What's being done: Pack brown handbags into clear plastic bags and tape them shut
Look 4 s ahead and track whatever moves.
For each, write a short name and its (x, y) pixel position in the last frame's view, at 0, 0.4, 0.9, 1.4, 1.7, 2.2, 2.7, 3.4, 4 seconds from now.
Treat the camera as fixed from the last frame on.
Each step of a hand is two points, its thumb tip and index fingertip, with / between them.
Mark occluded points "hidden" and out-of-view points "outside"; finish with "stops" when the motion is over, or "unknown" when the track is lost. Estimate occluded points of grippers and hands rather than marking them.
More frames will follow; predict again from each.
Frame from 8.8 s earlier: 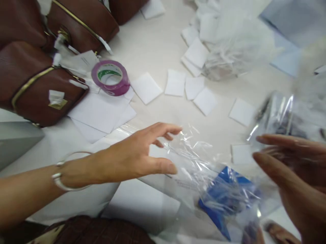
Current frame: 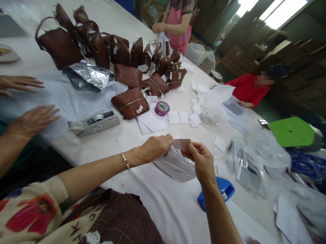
clear plastic bag: (181, 161) (180, 160) (182, 162) (181, 161) (181, 160) (181, 157) (186, 154) (186, 161) (181, 172)
tissue-wrapped brown handbag: (177, 166) (178, 167) (182, 167) (180, 166) (180, 165) (181, 163) (185, 161) (186, 167) (175, 180)
left hand: (170, 148)/(172, 146) (169, 146)/(170, 149) (163, 157)/(164, 161) (166, 158)/(167, 158) (170, 151)/(169, 153) (176, 147)/(176, 148) (179, 147)/(178, 148) (174, 166)/(172, 164) (172, 138)/(168, 141)
right hand: (189, 144)/(189, 145) (191, 150)/(189, 146) (184, 132)/(186, 133) (176, 138)/(175, 139) (171, 145)/(177, 143) (175, 147)/(170, 152) (173, 151)/(172, 156) (177, 148)/(173, 147) (161, 167)/(159, 152)

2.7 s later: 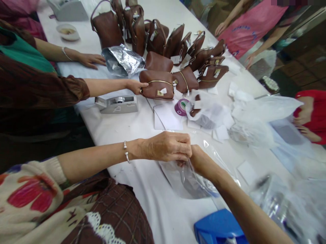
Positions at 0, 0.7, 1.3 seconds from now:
clear plastic bag: (196, 169) (194, 179) (183, 187)
tissue-wrapped brown handbag: (193, 179) (192, 187) (173, 192)
left hand: (190, 158)/(187, 159) (176, 180)/(173, 177) (184, 144)/(178, 145)
right hand: (180, 159)/(178, 163) (187, 157)/(183, 154) (163, 170)/(165, 153)

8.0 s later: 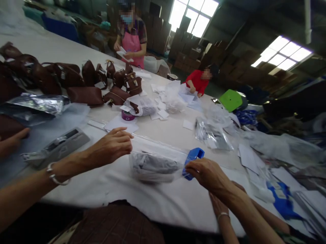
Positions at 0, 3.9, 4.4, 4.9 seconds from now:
tissue-wrapped brown handbag: hidden (193, 110) (198, 108) (204, 106)
right hand: (188, 170)/(186, 173) (194, 109)/(192, 113) unknown

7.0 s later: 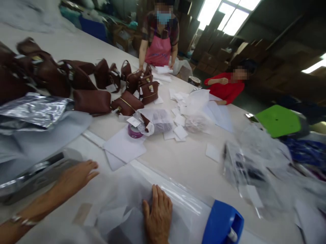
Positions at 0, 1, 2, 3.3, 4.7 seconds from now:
tissue-wrapped brown handbag: (132, 213) (132, 213) (132, 213) (152, 217) (120, 208)
white card sheet: (125, 146) (118, 145) (158, 160) (145, 189) hidden
left hand: (101, 167)/(102, 160) (129, 160)/(126, 158) (153, 216)/(154, 205) (143, 219)/(146, 201) (108, 135)/(109, 133)
right hand: (145, 201)/(153, 186) (147, 198)/(151, 187) (169, 158)/(172, 164) (156, 196)/(156, 204) (118, 172)/(115, 166)

